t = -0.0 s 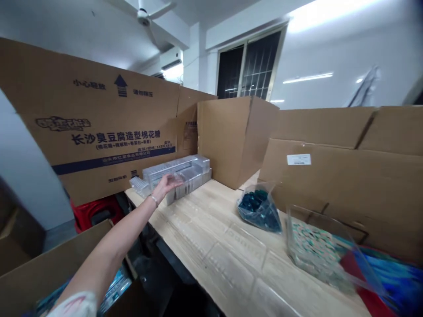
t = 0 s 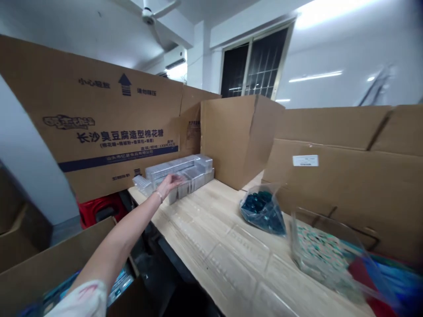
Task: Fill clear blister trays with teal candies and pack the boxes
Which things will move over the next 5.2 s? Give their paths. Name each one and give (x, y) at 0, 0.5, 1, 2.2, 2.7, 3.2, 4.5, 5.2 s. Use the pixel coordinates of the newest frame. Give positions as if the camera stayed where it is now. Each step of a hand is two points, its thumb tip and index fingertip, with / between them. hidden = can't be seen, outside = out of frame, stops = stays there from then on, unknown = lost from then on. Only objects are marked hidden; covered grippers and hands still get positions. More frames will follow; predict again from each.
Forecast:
clear blister tray: (178, 181) (210, 191) (201, 196) stops
handful of teal candies: hidden hidden hidden (261, 196) (260, 233) (227, 242) (182, 206) (185, 209)
teal candy: hidden hidden hidden hidden hidden (234, 226) (210, 194) (198, 190)
left hand: (176, 170)/(181, 170) (217, 186)/(217, 184) (278, 219)/(268, 202) (267, 195)/(265, 195) (271, 221)/(268, 225) (232, 224)/(235, 229) (184, 196)/(185, 199) (186, 197)/(188, 202)

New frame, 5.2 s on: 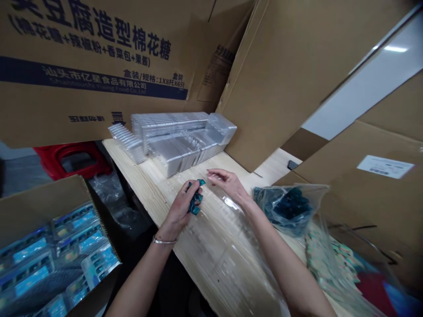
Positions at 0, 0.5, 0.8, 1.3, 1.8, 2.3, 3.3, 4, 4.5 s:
handful of teal candies: (196, 199) (195, 200) (194, 200) (192, 197) (191, 198) (183, 197) stops
teal candy: (202, 182) (201, 181) (201, 182) (198, 185) (207, 184) (220, 175) (223, 178) stops
left hand: (200, 183)/(201, 188) (200, 185)/(201, 188) (200, 185)/(200, 188) (197, 188)/(198, 187) (196, 187)/(196, 187) (188, 179)/(189, 183) (187, 179)/(189, 181) (191, 182)/(193, 183) (188, 181)/(189, 182)
right hand: (212, 177)/(209, 172) (204, 183)/(202, 180) (204, 181)/(203, 181) (198, 188)/(198, 182) (211, 182)/(210, 180) (222, 174)/(217, 174) (225, 178)/(222, 178) stops

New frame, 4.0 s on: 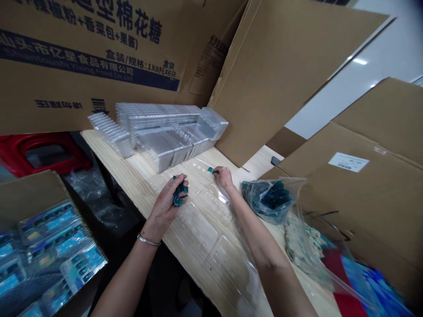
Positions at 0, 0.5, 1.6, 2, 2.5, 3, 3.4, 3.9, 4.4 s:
handful of teal candies: (179, 193) (176, 191) (180, 192) (185, 191) (188, 192) (182, 191) (184, 193) (177, 189) (171, 188)
teal candy: hidden hidden (193, 175) (194, 181) (199, 185) (195, 187) (196, 186) (209, 171) (210, 164)
left hand: (184, 176)/(186, 178) (181, 176)/(182, 177) (184, 176)/(185, 177) (193, 185)/(192, 183) (198, 189)/(199, 187) (194, 188)/(193, 185) (194, 189)/(194, 187) (188, 181)/(185, 183) (180, 174)/(179, 179)
right hand: (217, 174)/(212, 172) (216, 173)/(215, 170) (196, 176)/(197, 173) (197, 178)/(198, 178) (204, 184)/(204, 183) (199, 187)/(198, 183) (200, 185)/(199, 182) (209, 171)/(208, 169) (212, 163)/(209, 163)

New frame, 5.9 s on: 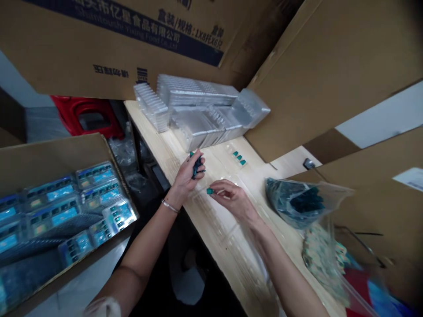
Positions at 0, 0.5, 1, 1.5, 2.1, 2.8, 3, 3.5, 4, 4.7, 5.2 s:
teal candy: (210, 191) (241, 148) (237, 144) (233, 150) stops
teal candy: hidden hidden hidden hidden hidden (207, 157) (210, 156) (213, 159) (229, 147) stops
left hand: (202, 151)/(203, 155) (207, 153)/(206, 157) (207, 153)/(206, 157) (208, 154)/(207, 158) (207, 153)/(209, 158) (204, 152)/(208, 158) (208, 154)/(209, 160) (211, 159)/(209, 162) stops
right hand: (213, 194)/(210, 189) (246, 149)/(244, 145) (239, 143)/(239, 141) (234, 148)/(232, 147) (232, 149)/(231, 146) (209, 159)/(209, 159) (214, 157)/(213, 156) (218, 159)/(215, 153) (228, 148)/(228, 148) (231, 145)/(230, 142) (232, 145)/(227, 144)

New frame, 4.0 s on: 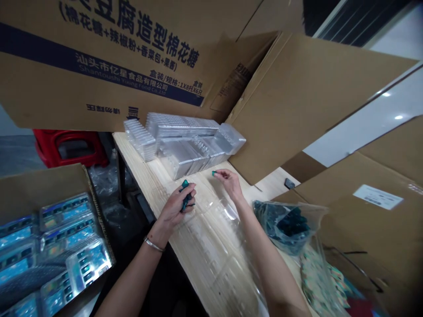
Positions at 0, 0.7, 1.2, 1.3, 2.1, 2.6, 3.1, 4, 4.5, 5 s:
handful of teal candies: (186, 197) (187, 196) (188, 196) (188, 196) (193, 200) (191, 198) (189, 205) (176, 196) stops
teal candy: hidden hidden hidden hidden (194, 188) (197, 184) (203, 189) (199, 182) (192, 180) (190, 179)
left hand: (196, 186)/(195, 189) (196, 186)/(196, 188) (197, 186)/(197, 189) (197, 186)/(197, 189) (203, 193)/(201, 192) (199, 189)/(197, 190) (200, 192)/(199, 196) (186, 183)/(184, 184) stops
right hand: (213, 175)/(214, 174) (217, 170)/(216, 168) (218, 171)/(214, 170) (218, 171)/(214, 170) (195, 189)/(196, 186) (199, 186)/(198, 182) (206, 191)/(203, 182) (201, 182)/(198, 180) (193, 180)/(189, 180) (193, 178)/(190, 178)

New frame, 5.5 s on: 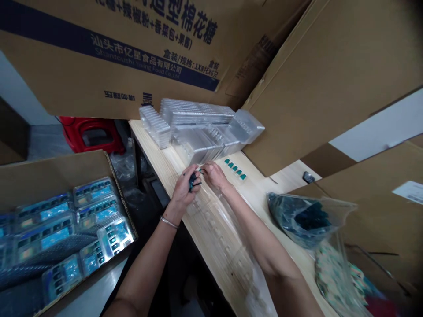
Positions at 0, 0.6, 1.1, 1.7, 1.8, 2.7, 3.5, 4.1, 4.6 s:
handful of teal candies: (193, 180) (197, 186) (199, 184) (201, 186) (203, 186) (188, 180) (190, 181) (190, 181) (199, 179)
teal candy: hidden hidden hidden hidden hidden hidden hidden (195, 184) (212, 179)
left hand: (198, 167)/(198, 168) (197, 168)/(200, 172) (207, 172)/(208, 172) (211, 177)/(211, 177) (211, 178)/(212, 177) (195, 168)/(194, 170) (196, 169)/(195, 171) (194, 167)/(197, 171) (211, 175)/(209, 176)
right hand: (204, 171)/(201, 173) (199, 181)/(198, 178) (213, 172)/(214, 172) (217, 174)/(212, 174) (217, 175)/(212, 175) (210, 172)/(208, 171) (206, 176)/(202, 176) (197, 188)/(196, 182) (215, 179)/(213, 175)

